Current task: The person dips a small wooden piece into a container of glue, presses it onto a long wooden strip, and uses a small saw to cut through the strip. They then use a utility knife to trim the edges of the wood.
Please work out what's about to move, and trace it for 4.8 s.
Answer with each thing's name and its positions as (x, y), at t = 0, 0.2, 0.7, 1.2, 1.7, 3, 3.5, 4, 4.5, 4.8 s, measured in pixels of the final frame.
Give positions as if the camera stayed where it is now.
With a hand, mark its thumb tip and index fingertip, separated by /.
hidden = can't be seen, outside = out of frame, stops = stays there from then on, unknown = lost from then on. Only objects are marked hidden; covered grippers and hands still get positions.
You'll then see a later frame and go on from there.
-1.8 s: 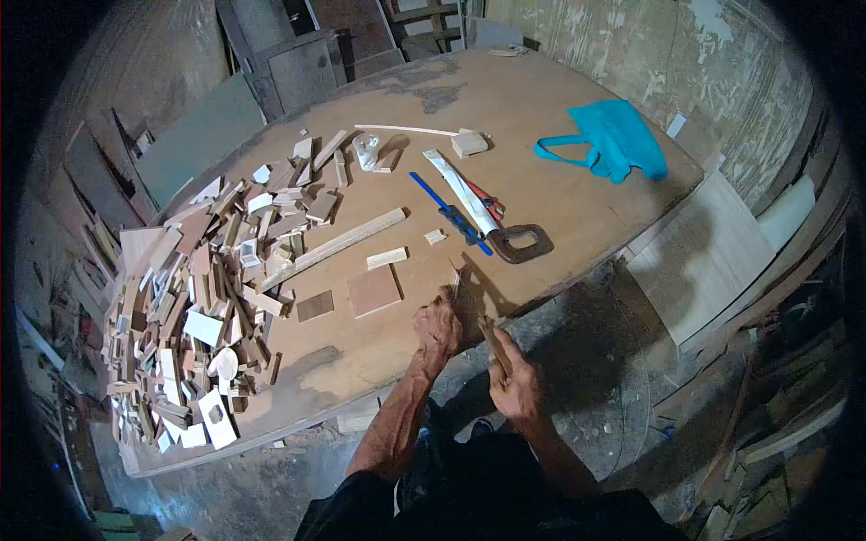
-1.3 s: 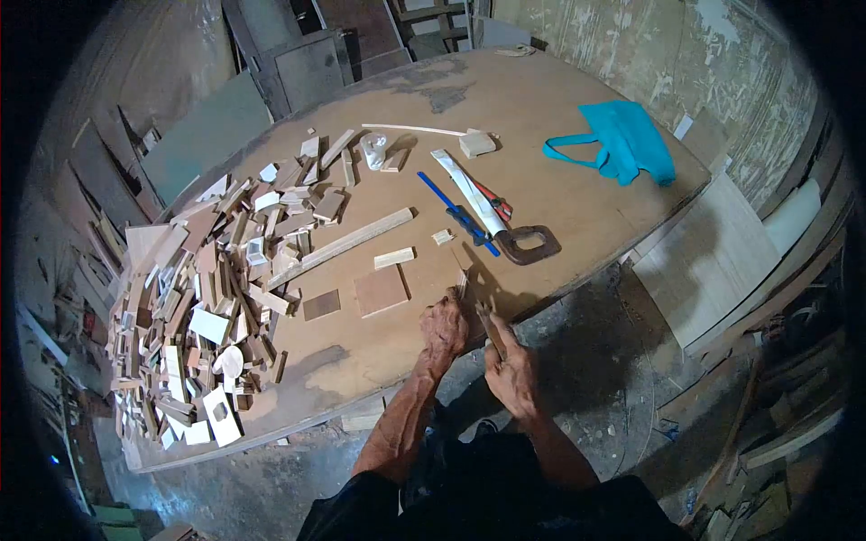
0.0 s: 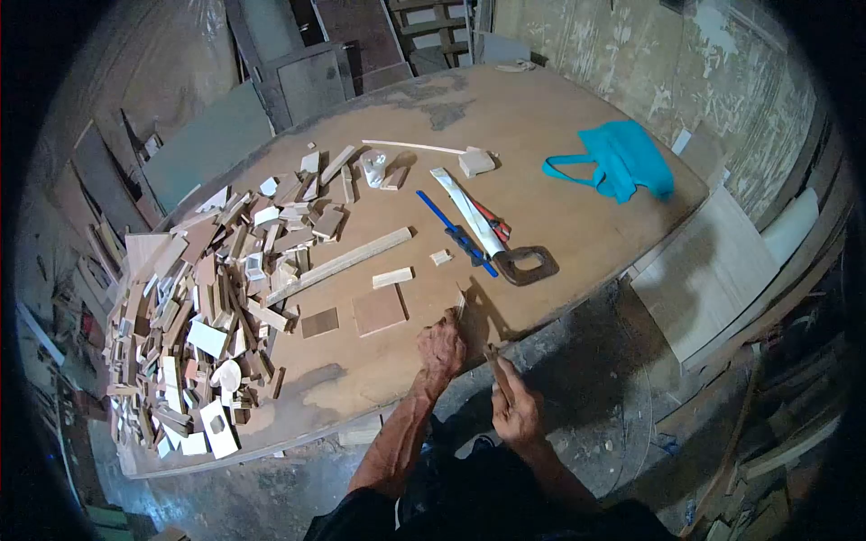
small saw with wooden handle: (490, 353) (476, 327) (487, 350) (483, 342) (477, 328) (488, 353) (475, 329) (488, 355) (480, 339) (489, 352)
right hand: (496, 386)/(500, 356) (487, 363)/(492, 332) (495, 384)/(500, 356) (494, 378)/(496, 347) (488, 367)/(490, 335) (492, 390)/(496, 352) (486, 365)/(488, 333) (493, 387)/(496, 356) (492, 376)/(493, 345) (496, 387)/(497, 356)

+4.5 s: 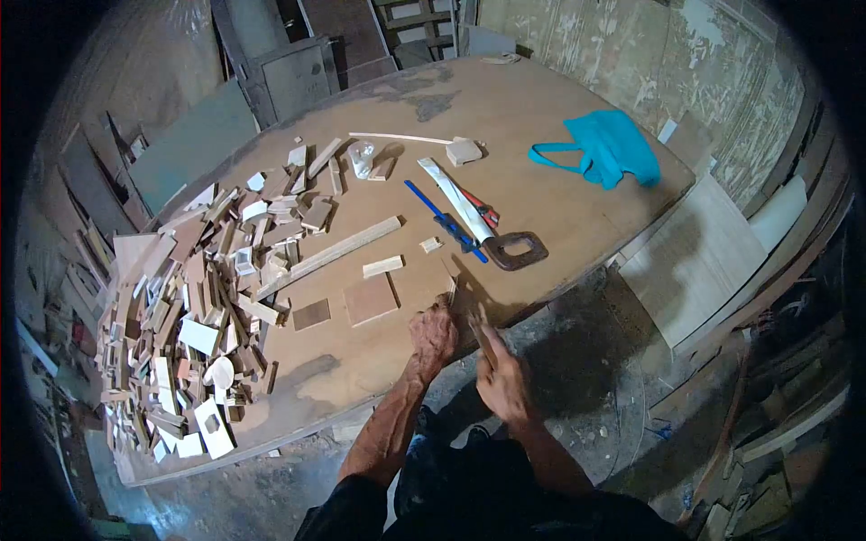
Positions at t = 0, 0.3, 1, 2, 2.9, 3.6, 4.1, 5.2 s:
small saw with wooden handle: (474, 322) (483, 335) (484, 337) (469, 315) (481, 336) stops

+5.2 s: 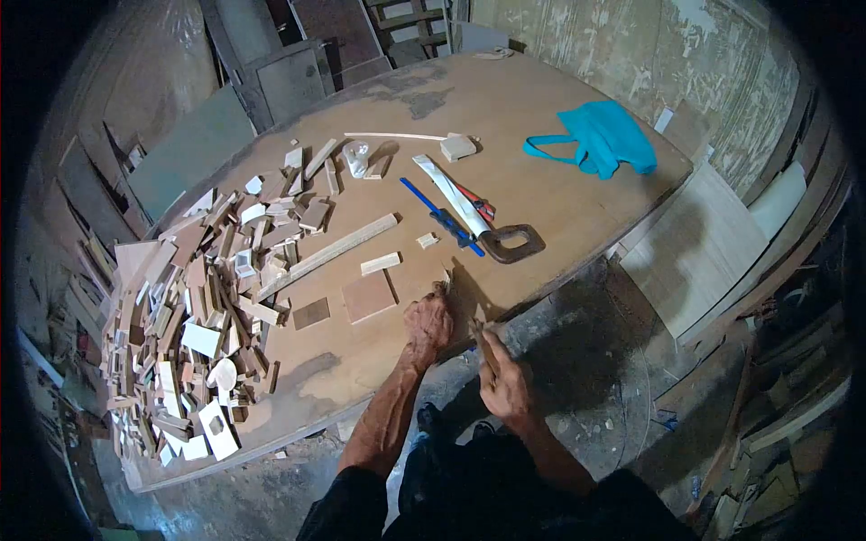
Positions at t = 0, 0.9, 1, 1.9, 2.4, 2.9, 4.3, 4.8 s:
left hand: (442, 311)/(435, 290) (441, 313)/(438, 289) (440, 312)/(436, 293) (441, 310)/(437, 290) (444, 324)/(443, 302) stops

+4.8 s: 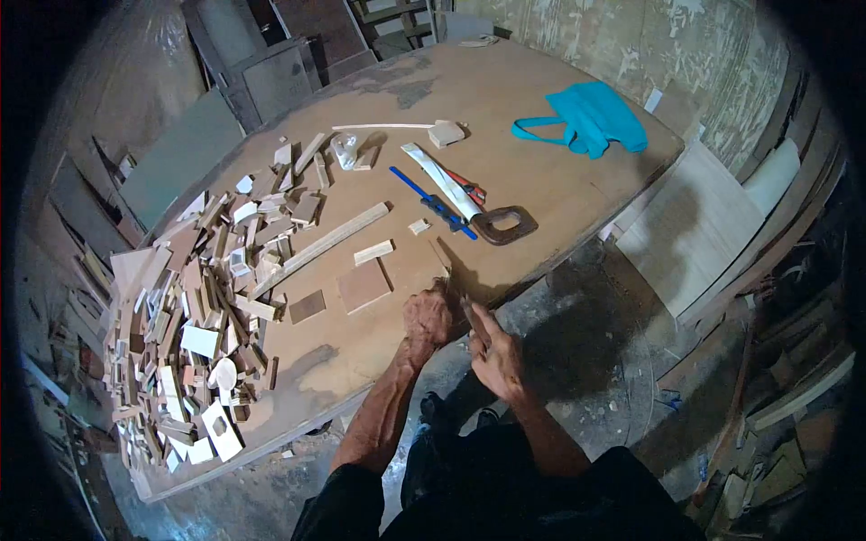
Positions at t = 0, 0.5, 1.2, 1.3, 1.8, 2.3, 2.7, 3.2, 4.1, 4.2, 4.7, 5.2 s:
small saw with wooden handle: (464, 303) (470, 317) (462, 301) (467, 305) (472, 319) (481, 327) (480, 325) (465, 308) (469, 317) (471, 317) (473, 321) (462, 307)
right hand: (476, 338)/(479, 307) (480, 350)/(482, 318) (475, 335)/(474, 297) (479, 343)/(479, 306) (479, 353)/(481, 318) (492, 361)/(490, 328) (490, 358)/(489, 324) (476, 347)/(476, 314) (475, 352)/(480, 315) (479, 352)/(484, 316) (476, 358)/(483, 318) (475, 343)/(476, 309)

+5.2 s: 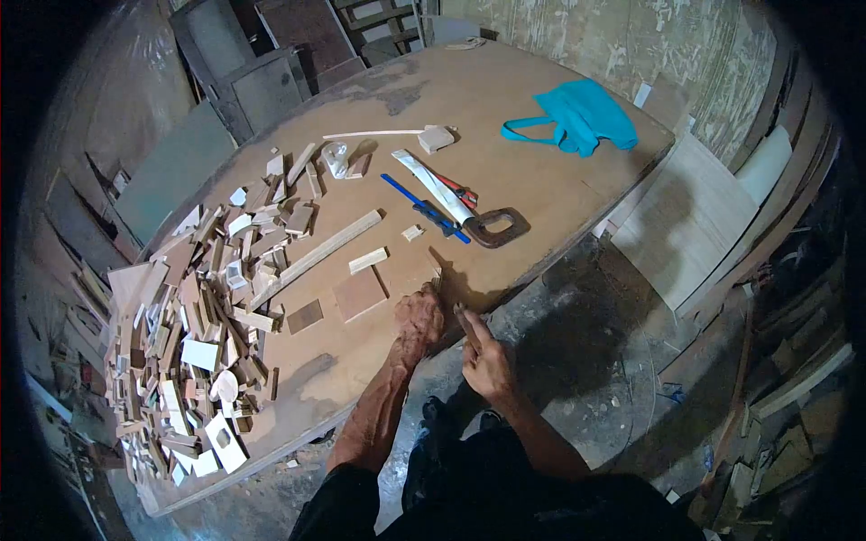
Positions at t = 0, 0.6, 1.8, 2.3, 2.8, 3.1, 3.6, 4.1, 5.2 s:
small saw with wooden handle: (457, 311) (468, 328) (457, 310) (461, 323) (465, 322) (457, 313) (453, 318) (392, 321) (348, 321)
short pale wooden strip: (434, 289) (433, 288) (428, 288) (428, 295) (427, 294) (424, 293) (415, 305) (355, 303) (321, 303)
left hand: (434, 309)/(426, 296) (431, 305)/(425, 297) (427, 306)/(418, 287) (432, 311)/(420, 291) (431, 307)/(419, 291) (429, 307)/(415, 286) (375, 304)/(366, 303) (223, 307)/(220, 303) (214, 280)/(206, 274)
right hand: (472, 346)/(471, 312) (476, 360)/(478, 324) (469, 342)/(471, 307) (472, 358)/(473, 320) (473, 357)/(473, 322) (476, 349)/(473, 318) (471, 348)/(469, 320) (406, 356)/(407, 327) (355, 356)/(364, 333)

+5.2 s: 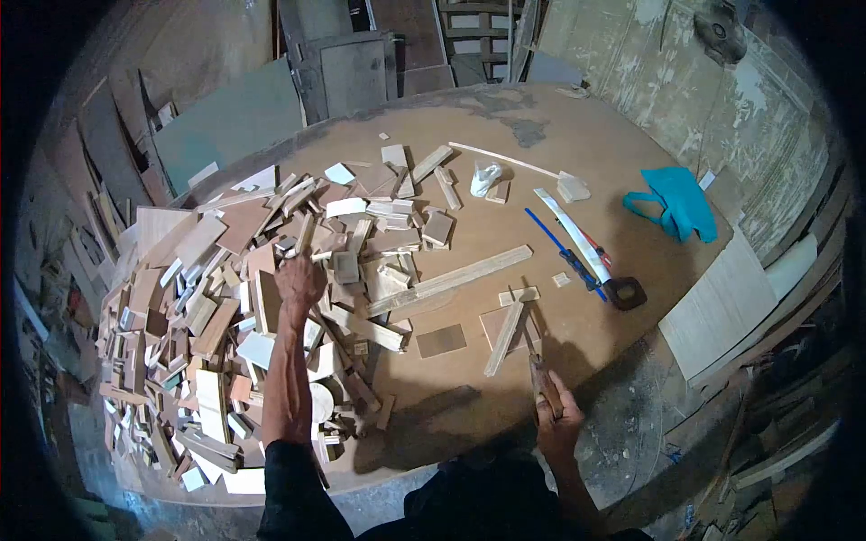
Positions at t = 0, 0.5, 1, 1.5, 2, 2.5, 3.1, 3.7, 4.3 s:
small saw with wooden handle: (536, 362) (545, 325) (551, 295) (549, 288) (562, 290) (585, 332) (619, 385) (629, 371) (647, 352)
short pale wooden strip: (503, 338) (508, 305) (522, 285) (519, 277) (531, 279) (552, 317) (591, 365) (603, 353) (626, 335)
reddish-brown plywood rectangle: (374, 180) (374, 180) (374, 180) (391, 171) (404, 174) (415, 226) (499, 318) (575, 331) (591, 347)
left hand: (318, 268)/(306, 256) (371, 192)/(358, 189) (387, 185)/(372, 176) (395, 188)/(394, 164) (374, 184)/(369, 164) (399, 259)/(408, 228) (483, 347)/(483, 335) (570, 378)/(579, 356) (578, 388)/(584, 372)
right hand: (544, 398)/(551, 376) (555, 361)/(560, 338) (571, 328)/(571, 313) (571, 318)/(569, 295) (582, 320)/(581, 303) (601, 369)/(603, 347) (624, 424)/(633, 402) (632, 408)/(639, 384) (654, 388)/(659, 367)

